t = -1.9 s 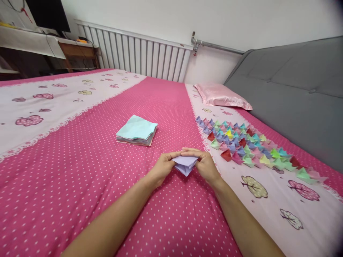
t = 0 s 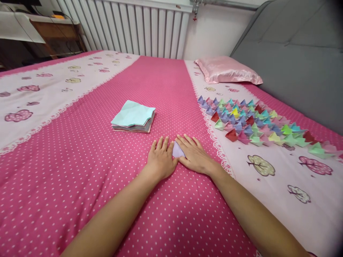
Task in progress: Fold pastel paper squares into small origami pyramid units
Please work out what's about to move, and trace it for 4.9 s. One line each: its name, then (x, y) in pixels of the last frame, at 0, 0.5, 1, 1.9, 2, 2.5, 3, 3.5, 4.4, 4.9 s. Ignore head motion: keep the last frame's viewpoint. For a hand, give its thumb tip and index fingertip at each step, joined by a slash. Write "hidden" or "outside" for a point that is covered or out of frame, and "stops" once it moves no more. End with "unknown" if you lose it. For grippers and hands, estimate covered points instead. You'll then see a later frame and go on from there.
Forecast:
left hand: (179, 157)/(172, 142) (178, 159)/(170, 147) (171, 153)/(166, 155) (171, 153)/(180, 150) (171, 154)/(180, 151) unknown
right hand: (180, 157)/(176, 140) (182, 157)/(182, 142) (190, 152)/(186, 141) (191, 152)/(178, 147) (191, 153)/(178, 147) (188, 154)/(179, 146) (186, 152)/(180, 146) (184, 146)/(180, 138) (182, 147)/(180, 145) (195, 150)/(182, 145)

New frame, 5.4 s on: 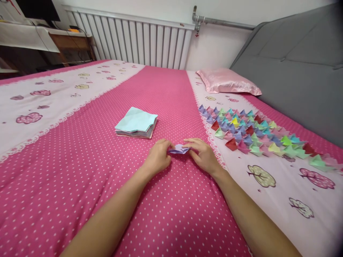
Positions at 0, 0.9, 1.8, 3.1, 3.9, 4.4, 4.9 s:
left hand: (167, 156)/(174, 150) (182, 148)/(183, 149) (181, 150)/(184, 149) (182, 148)/(182, 151) (183, 148)/(182, 148) (184, 150)/(181, 154) (182, 150)/(182, 152)
right hand: (190, 150)/(182, 147) (186, 148)/(185, 139) (188, 149)/(182, 146) (188, 146)/(189, 135) (188, 146)/(189, 139) (184, 149)/(184, 144) (186, 148)/(184, 151)

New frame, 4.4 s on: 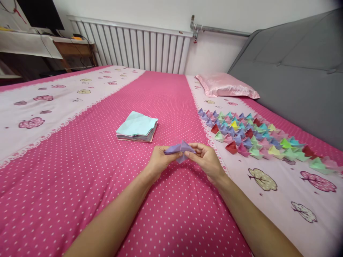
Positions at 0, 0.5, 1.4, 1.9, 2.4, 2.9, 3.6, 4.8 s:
lavender origami paper: (181, 151) (181, 151) (179, 149) (181, 154) (179, 157) (180, 154) (176, 150) (174, 156)
left hand: (184, 154)/(182, 157) (183, 154)/(183, 156) (184, 155)/(182, 151) (180, 150)/(182, 149) (181, 152)/(185, 152) (181, 154)/(186, 149) (185, 152)/(181, 150) (184, 154)/(184, 151)
right hand: (185, 153)/(185, 147) (187, 152)/(185, 154) (189, 149)/(186, 145) (193, 150)/(190, 153) (191, 149)/(191, 149) (192, 145)/(188, 147) (190, 150)/(185, 147) (189, 153)/(190, 154)

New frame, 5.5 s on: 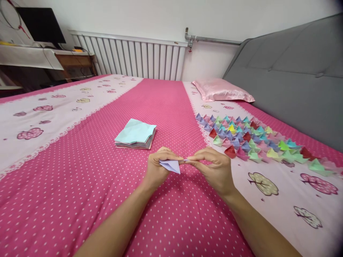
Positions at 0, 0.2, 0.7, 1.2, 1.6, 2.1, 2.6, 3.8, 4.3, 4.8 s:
lavender origami paper: (174, 165) (174, 165) (173, 162) (185, 157) (190, 164) (190, 162) (190, 162) (190, 159) (191, 164) (182, 154)
left hand: (185, 164)/(184, 159) (185, 164)/(184, 158) (184, 162)/(183, 157) (181, 157)/(181, 152) (182, 159)/(183, 157) (185, 165)/(179, 162) (185, 162)/(186, 160) (182, 158)/(187, 159) (187, 165)/(184, 166) (181, 155)/(179, 158)
right hand: (188, 161)/(188, 160) (188, 161)/(189, 160) (185, 163)/(197, 156) (192, 156)/(190, 147) (192, 159)/(186, 157) (185, 163)/(189, 155) (186, 163)/(190, 156) (190, 159)/(189, 154) (183, 168)/(187, 152) (184, 160)/(187, 166)

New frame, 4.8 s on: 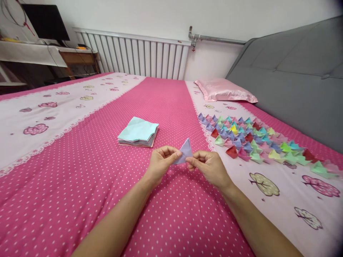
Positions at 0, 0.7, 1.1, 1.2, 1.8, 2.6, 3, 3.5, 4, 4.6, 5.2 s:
lavender origami paper: (184, 152) (188, 161) (190, 163) (189, 164) (189, 164) (184, 150) (186, 152) (185, 155) stops
left hand: (184, 153)/(181, 156) (186, 161)/(184, 166) (187, 163)/(186, 168) (188, 164)/(187, 168) (187, 164)/(185, 169) (184, 157)/(184, 156) (188, 160)/(184, 158) (190, 162)/(183, 148) (192, 162)/(189, 151) (191, 162)/(190, 149) (186, 164)/(188, 146)
right hand: (186, 158)/(189, 164) (190, 155)/(189, 153) (193, 152)/(190, 156) (193, 152)/(190, 156) (187, 156)/(189, 160) (185, 156)/(185, 151) (189, 151)/(189, 147) (191, 150)/(188, 148) (191, 150)/(187, 148) (193, 152)/(185, 146) (191, 157)/(190, 142)

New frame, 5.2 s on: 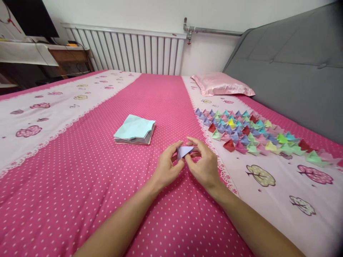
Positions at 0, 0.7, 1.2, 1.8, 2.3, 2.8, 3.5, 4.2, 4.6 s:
lavender origami paper: (184, 151) (183, 151) (185, 155) (185, 154) (183, 157) (181, 156) (185, 160) (190, 157) (181, 152)
left hand: (183, 160)/(185, 142) (179, 159)/(182, 140) (178, 161)/(181, 145) (186, 158)/(191, 157) (176, 162)/(185, 146) (176, 162)/(182, 145) (181, 163)/(184, 143) (188, 162)/(189, 144) (183, 152)/(189, 147)
right hand: (188, 153)/(186, 138) (187, 155)/(182, 142) (186, 157)/(180, 146) (189, 156)/(182, 146) (189, 156)/(181, 147) (186, 157)/(179, 149) (189, 156)/(183, 152) (189, 154)/(188, 148) (188, 156)/(183, 146)

